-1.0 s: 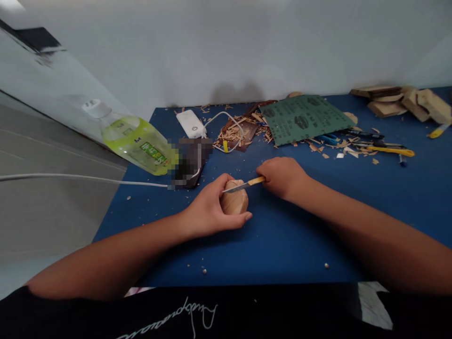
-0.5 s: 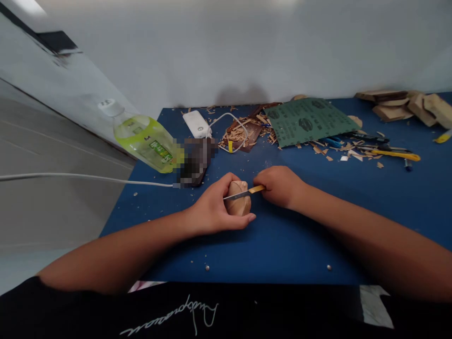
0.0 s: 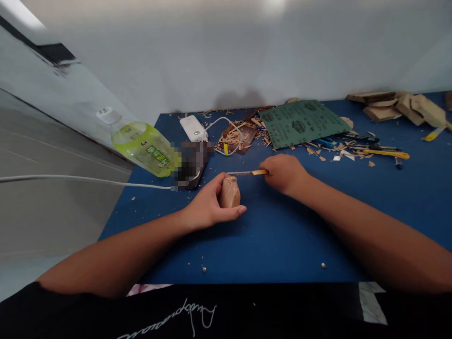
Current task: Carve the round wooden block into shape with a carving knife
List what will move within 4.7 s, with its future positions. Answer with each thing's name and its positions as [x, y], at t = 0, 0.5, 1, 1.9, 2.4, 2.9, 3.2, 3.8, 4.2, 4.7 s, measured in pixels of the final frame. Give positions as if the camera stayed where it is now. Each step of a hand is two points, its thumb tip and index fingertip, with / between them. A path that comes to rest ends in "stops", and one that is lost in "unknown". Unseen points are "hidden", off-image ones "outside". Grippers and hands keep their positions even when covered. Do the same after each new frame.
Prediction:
round wooden block: [230, 192] [230, 193] [234, 206] [230, 192] [232, 193] [227, 182] [231, 176] [235, 172] [235, 172] [233, 176]
carving knife with yellow handle: [258, 172] [255, 176] [254, 190] [258, 172] [255, 177] [266, 167] [265, 169] [273, 151] [272, 152] [269, 155]
left hand: [247, 211]/[234, 191] [248, 213]/[235, 192] [249, 229]/[238, 200] [248, 210]/[233, 190] [248, 214]/[236, 191] [223, 173]/[232, 176] [229, 175]/[227, 171] [228, 176]/[232, 168] [227, 174]/[232, 168] [225, 177]/[231, 170]
right hand: [267, 173]/[264, 176] [268, 172]/[264, 175] [261, 185]/[258, 189] [269, 173]/[265, 176] [267, 173]/[264, 177] [269, 182]/[265, 186] [270, 182]/[265, 186] [271, 176]/[254, 174] [271, 177]/[252, 175] [268, 178]/[254, 179]

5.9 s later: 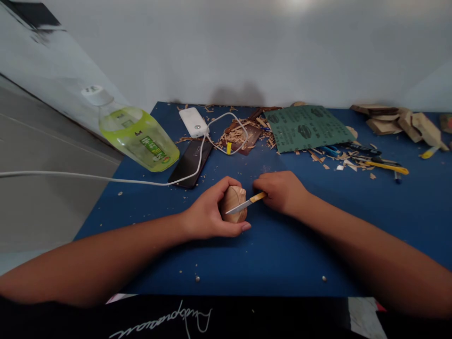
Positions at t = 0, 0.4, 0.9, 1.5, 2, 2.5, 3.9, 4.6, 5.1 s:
carving knife with yellow handle: [257, 198] [257, 204] [260, 192] [262, 187] [262, 184] [261, 190] [265, 189] [267, 186] [268, 184]
right hand: [265, 192]/[259, 194] [263, 196]/[259, 199] [269, 188]/[265, 191] [269, 186]/[265, 189] [272, 184]/[267, 187] [268, 186]/[265, 189] [275, 183]/[271, 186] [277, 180]/[274, 183] [278, 179]/[275, 182]

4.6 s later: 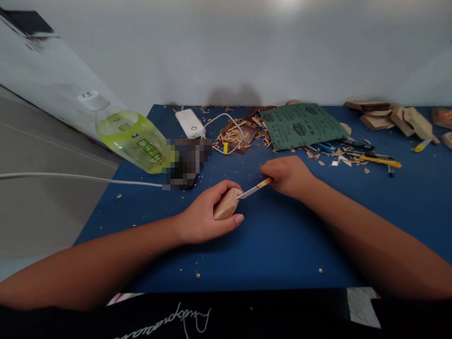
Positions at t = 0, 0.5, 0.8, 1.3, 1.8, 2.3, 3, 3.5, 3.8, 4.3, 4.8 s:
round wooden block: [227, 204] [227, 205] [227, 204] [227, 208] [228, 212] [223, 196] [221, 183] stops
carving knife with yellow handle: [263, 184] [264, 182] [265, 181] [264, 183] [267, 165] [266, 165] [277, 138] [275, 148] [273, 151] [274, 150] [269, 178]
left hand: [244, 219]/[241, 196] [245, 220]/[242, 199] [244, 219]/[241, 197] [243, 222]/[241, 206] [245, 226]/[243, 211] [236, 213]/[242, 197] [229, 189]/[236, 182] [231, 191]/[237, 183] stops
right hand: [273, 178]/[271, 181] [275, 177]/[272, 180] [274, 175]/[272, 178] [273, 176]/[271, 178] [279, 166]/[276, 170] [266, 173]/[261, 171] [263, 152]/[253, 159] [255, 160]/[252, 159] [255, 162]/[253, 157] [254, 164]/[252, 162] [255, 169]/[249, 165]

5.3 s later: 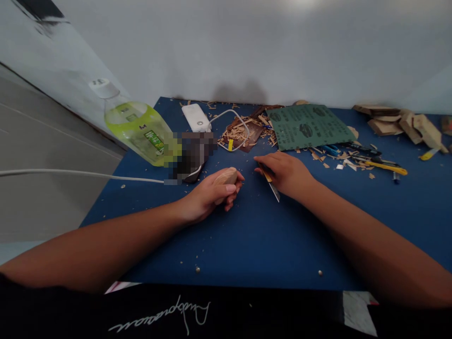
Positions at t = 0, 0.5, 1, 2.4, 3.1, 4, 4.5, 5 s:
carving knife with yellow handle: [268, 179] [268, 177] [263, 183] [262, 181] [277, 175] [277, 159] stops
left hand: [237, 189]/[243, 181] [238, 188]/[243, 180] [237, 186]/[243, 178] [237, 186]/[242, 179] [237, 187]/[242, 179] [231, 183]/[240, 172] [234, 188]/[249, 170] [236, 193]/[251, 172]

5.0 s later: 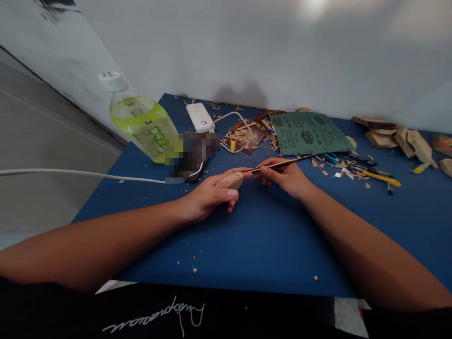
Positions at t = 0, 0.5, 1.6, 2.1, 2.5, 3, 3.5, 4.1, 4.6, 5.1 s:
round wooden block: [231, 182] [233, 206] [231, 189] [231, 190] [229, 186] [228, 186] [229, 181] [225, 188] stops
carving knife with yellow handle: [281, 164] [292, 198] [267, 191] [256, 182] [266, 171] [277, 155] [256, 181] [248, 178] [246, 180] [246, 184]
left hand: [239, 195]/[254, 175] [240, 230]/[266, 205] [247, 203]/[248, 181] [247, 207]/[244, 181] [247, 201]/[239, 176] [246, 198]/[239, 177] [242, 191]/[238, 175] [234, 171]/[233, 175] [237, 172]/[234, 176] [243, 200]/[238, 178]
right hand: [260, 171]/[257, 169] [260, 201]/[242, 176] [274, 176]/[257, 169] [273, 184]/[267, 184] [283, 173]/[279, 174] [293, 161]/[290, 163] [276, 182]/[270, 181] [267, 184]/[260, 174] [252, 189]/[249, 183] [250, 191]/[247, 191]

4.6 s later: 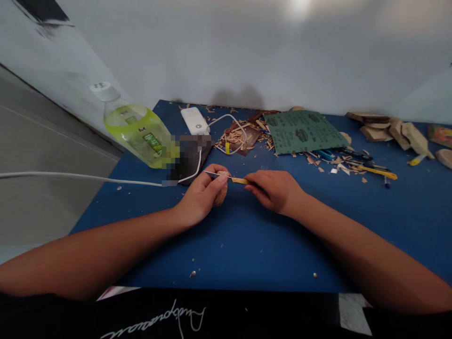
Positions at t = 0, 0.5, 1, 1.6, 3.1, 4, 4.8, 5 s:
round wooden block: [221, 190] [222, 190] [226, 195] [227, 194] [230, 200] [229, 212] [226, 202] [227, 203]
carving knife with yellow handle: [242, 181] [241, 185] [244, 189] [246, 185] [252, 193] [270, 163] [259, 190] [260, 189]
left hand: [231, 174]/[229, 177] [238, 201]/[233, 179] [242, 207]/[237, 185] [242, 207]/[237, 192] [245, 216]/[241, 197] [242, 235]/[245, 217] [244, 217]/[240, 201] [243, 226]/[241, 210]
right hand: [248, 189]/[245, 184] [245, 191]/[243, 192] [242, 194]/[251, 193] [246, 184]/[256, 182] [262, 192]/[257, 193] [275, 168]/[273, 173] [268, 188]/[264, 189] [271, 186]/[268, 188]

